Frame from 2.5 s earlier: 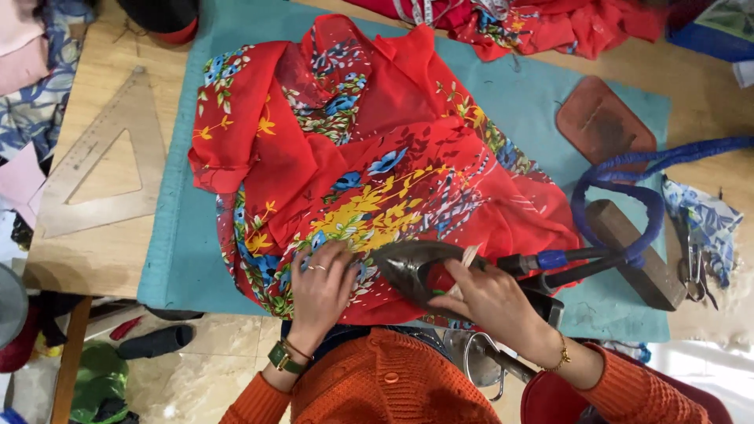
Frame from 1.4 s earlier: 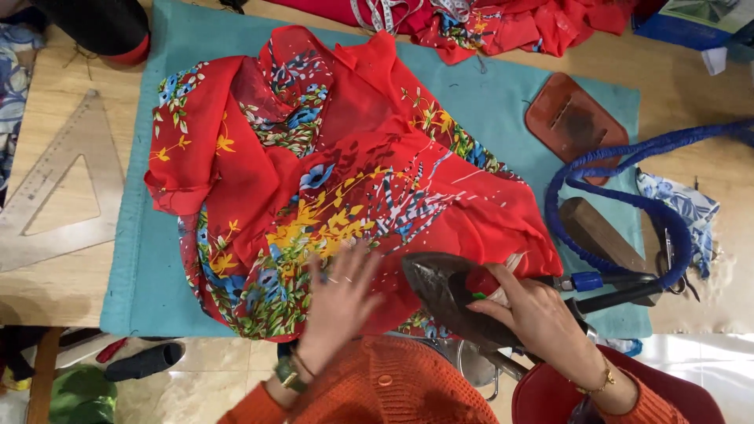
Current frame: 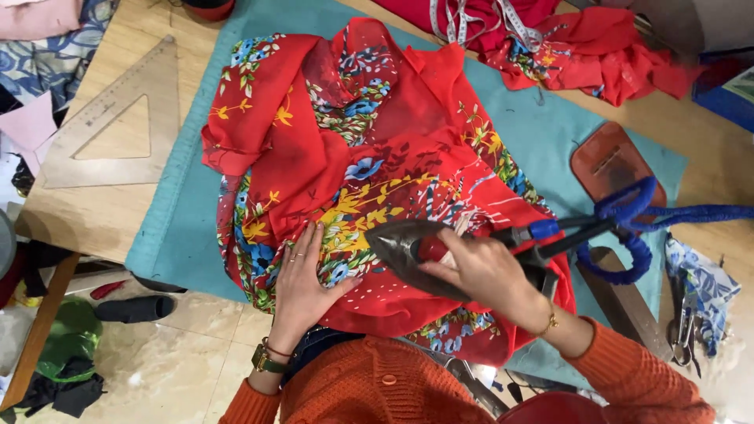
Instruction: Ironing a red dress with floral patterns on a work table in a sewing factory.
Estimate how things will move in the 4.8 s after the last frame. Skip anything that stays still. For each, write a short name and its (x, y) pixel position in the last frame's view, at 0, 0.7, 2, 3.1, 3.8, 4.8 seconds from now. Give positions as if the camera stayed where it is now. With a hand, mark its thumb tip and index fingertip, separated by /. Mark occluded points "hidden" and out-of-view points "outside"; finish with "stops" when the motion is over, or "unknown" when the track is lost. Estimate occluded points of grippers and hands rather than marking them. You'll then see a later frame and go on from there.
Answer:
steam iron with red handle and blue hose: (442, 256) (413, 217) (414, 210) (455, 233) (609, 284) (625, 165)
left hand: (361, 283)/(320, 223) (349, 284)/(322, 244) (366, 301)/(341, 259) (350, 304)/(323, 264) (323, 268)/(302, 250) (257, 236)/(254, 237)
right hand: (426, 265)/(439, 235) (392, 225)/(402, 190) (390, 212)/(403, 178) (432, 235)/(451, 204) (622, 253)/(620, 243) (643, 118)/(650, 130)

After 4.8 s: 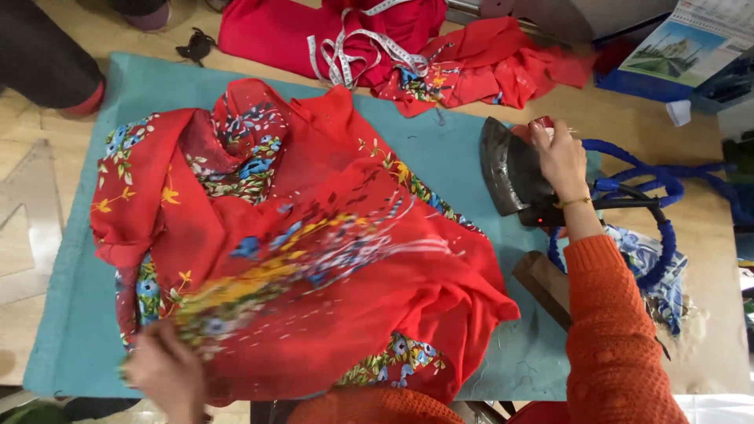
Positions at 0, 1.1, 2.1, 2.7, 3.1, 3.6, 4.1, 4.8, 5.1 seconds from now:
steam iron with red handle and blue hose: (533, 171) (525, 176) (525, 176) (525, 176) (525, 176) (525, 176) (525, 176) (505, 207) (408, 294)
left hand: (166, 326)/(164, 328) (357, 378)/(378, 363) (324, 283)/(318, 259) (326, 207)/(315, 200) (333, 309)/(325, 273) (332, 325)/(317, 277) (378, 354)/(372, 309) (281, 333)/(257, 306) (277, 330)/(257, 297)
right hand: (534, 125)/(548, 132) (417, 178)/(418, 156) (450, 287)/(448, 278) (414, 198)/(425, 197) (389, 301)/(387, 260) (425, 312)/(425, 273) (498, 238)/(501, 212) (506, 172)/(520, 168) (400, 301)/(399, 266)

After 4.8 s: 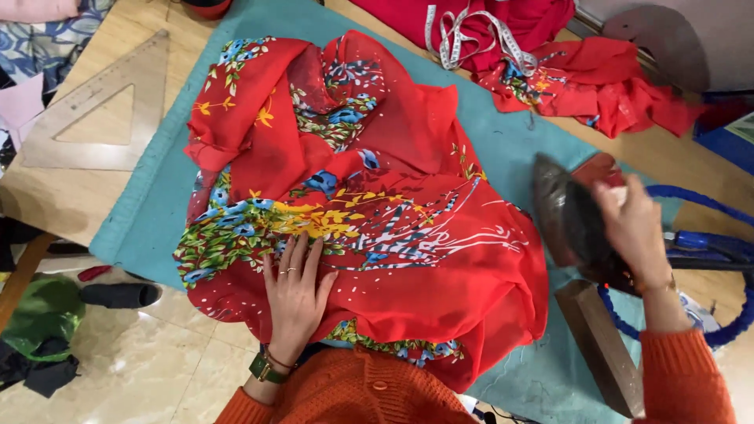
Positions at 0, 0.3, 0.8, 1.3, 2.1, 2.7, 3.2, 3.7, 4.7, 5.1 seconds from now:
steam iron with red handle and blue hose: (583, 221) (473, 271) (410, 249) (437, 292) (446, 288) (413, 298) (454, 259) (416, 277) (404, 281) (460, 260)
left hand: (334, 271)/(320, 240) (331, 268)/(322, 232) (318, 265)/(309, 231) stops
right hand: (597, 187)/(609, 188) (460, 276)/(470, 243) (382, 254)/(401, 225) (415, 299)/(434, 275) (430, 296)/(450, 272) (383, 315)/(406, 285) (437, 253)/(463, 234) (384, 285)/(414, 255) (371, 281)/(396, 252) (445, 247)/(467, 229)

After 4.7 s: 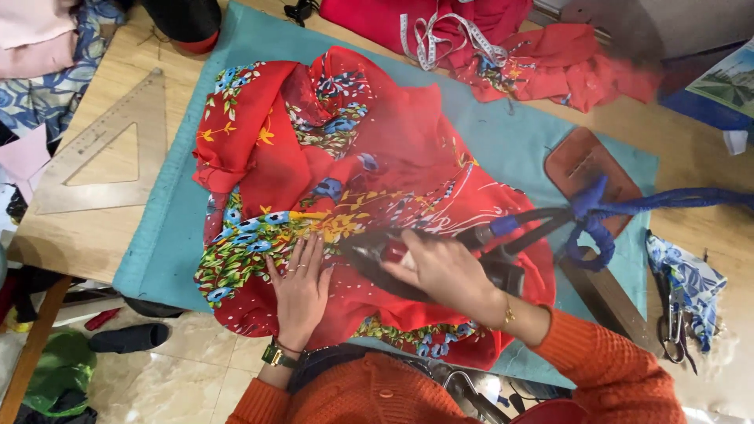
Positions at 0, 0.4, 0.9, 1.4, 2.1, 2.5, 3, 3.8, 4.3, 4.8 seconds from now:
steam iron with red handle and blue hose: (418, 265) (466, 239) (505, 326) (650, 242) (597, 169) stops
left hand: (333, 267)/(323, 237) (332, 266)/(322, 236) (331, 268)/(324, 236) (325, 270)/(319, 239) (322, 269)/(314, 237) (320, 267)/(307, 239) (335, 265)/(333, 258) (276, 232)/(275, 233) (380, 209)/(371, 192) (338, 198)/(331, 197)
right hand: (388, 269)/(406, 240) (450, 229)/(468, 210) (499, 325)/(505, 301) (643, 191)/(659, 202) (617, 110)/(608, 137) (618, 117)/(621, 131) (488, 185)/(476, 179) (467, 176)/(461, 178) (503, 206)/(498, 213) (464, 170)/(463, 150)

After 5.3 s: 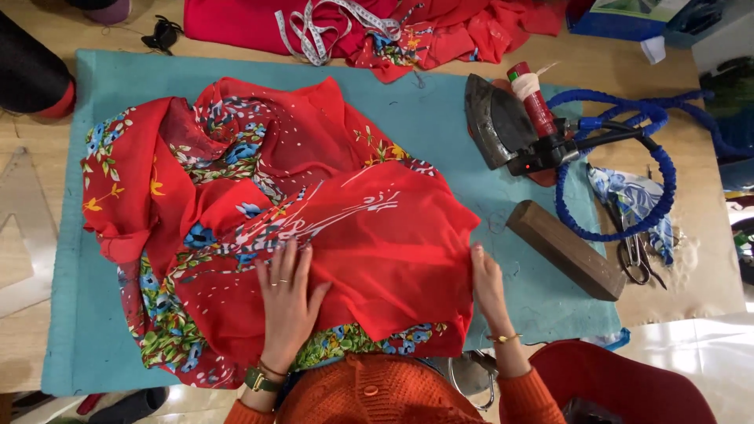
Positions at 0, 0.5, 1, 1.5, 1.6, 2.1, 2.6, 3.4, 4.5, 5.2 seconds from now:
steam iron with red handle and blue hose: (512, 124) (512, 124) (512, 124) (513, 125) (508, 126) (423, 273) (345, 256) (452, 276) (438, 277) (440, 271)
left hand: (324, 281)/(303, 246) (334, 316)/(310, 274) (345, 307)/(320, 264) (357, 305)/(333, 271) (339, 302)/(311, 272) (301, 298)/(279, 266) (277, 296)/(260, 269) stops
right hand: (478, 244)/(479, 271) (483, 247)/(487, 232) (491, 224)/(500, 195) (508, 84)/(526, 86) (506, 90)/(526, 97) (416, 280)/(412, 246) (316, 264)/(327, 234) (447, 290)/(459, 260) (428, 286)/(442, 256) (432, 287)/(439, 250)

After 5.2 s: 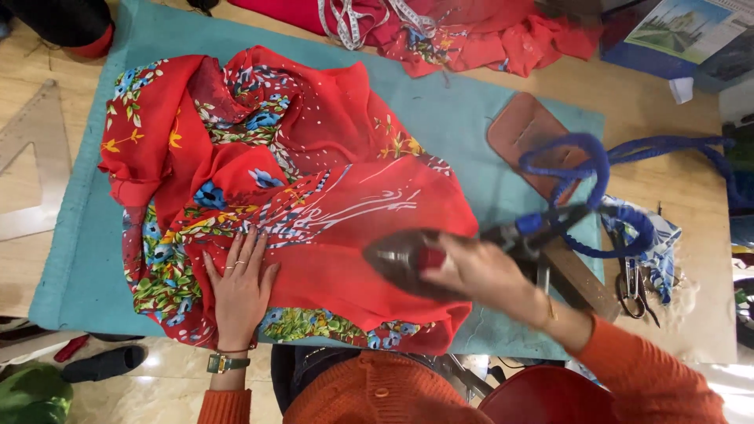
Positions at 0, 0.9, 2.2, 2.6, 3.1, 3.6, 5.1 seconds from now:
steam iron with red handle and blue hose: (438, 264) (576, 160) (543, 142) stops
left hand: (279, 264)/(266, 234) (302, 248)/(285, 216) (226, 244)/(210, 234) (214, 303)/(208, 312) (297, 268)/(294, 242) (292, 217)/(286, 192) (413, 328)/(411, 290)
right hand: (428, 278)/(440, 244) (581, 114)/(598, 131) (481, 269)/(479, 267) (480, 295)/(485, 274) (472, 249)/(466, 227) (418, 181)/(419, 182) (543, 103)/(558, 98)

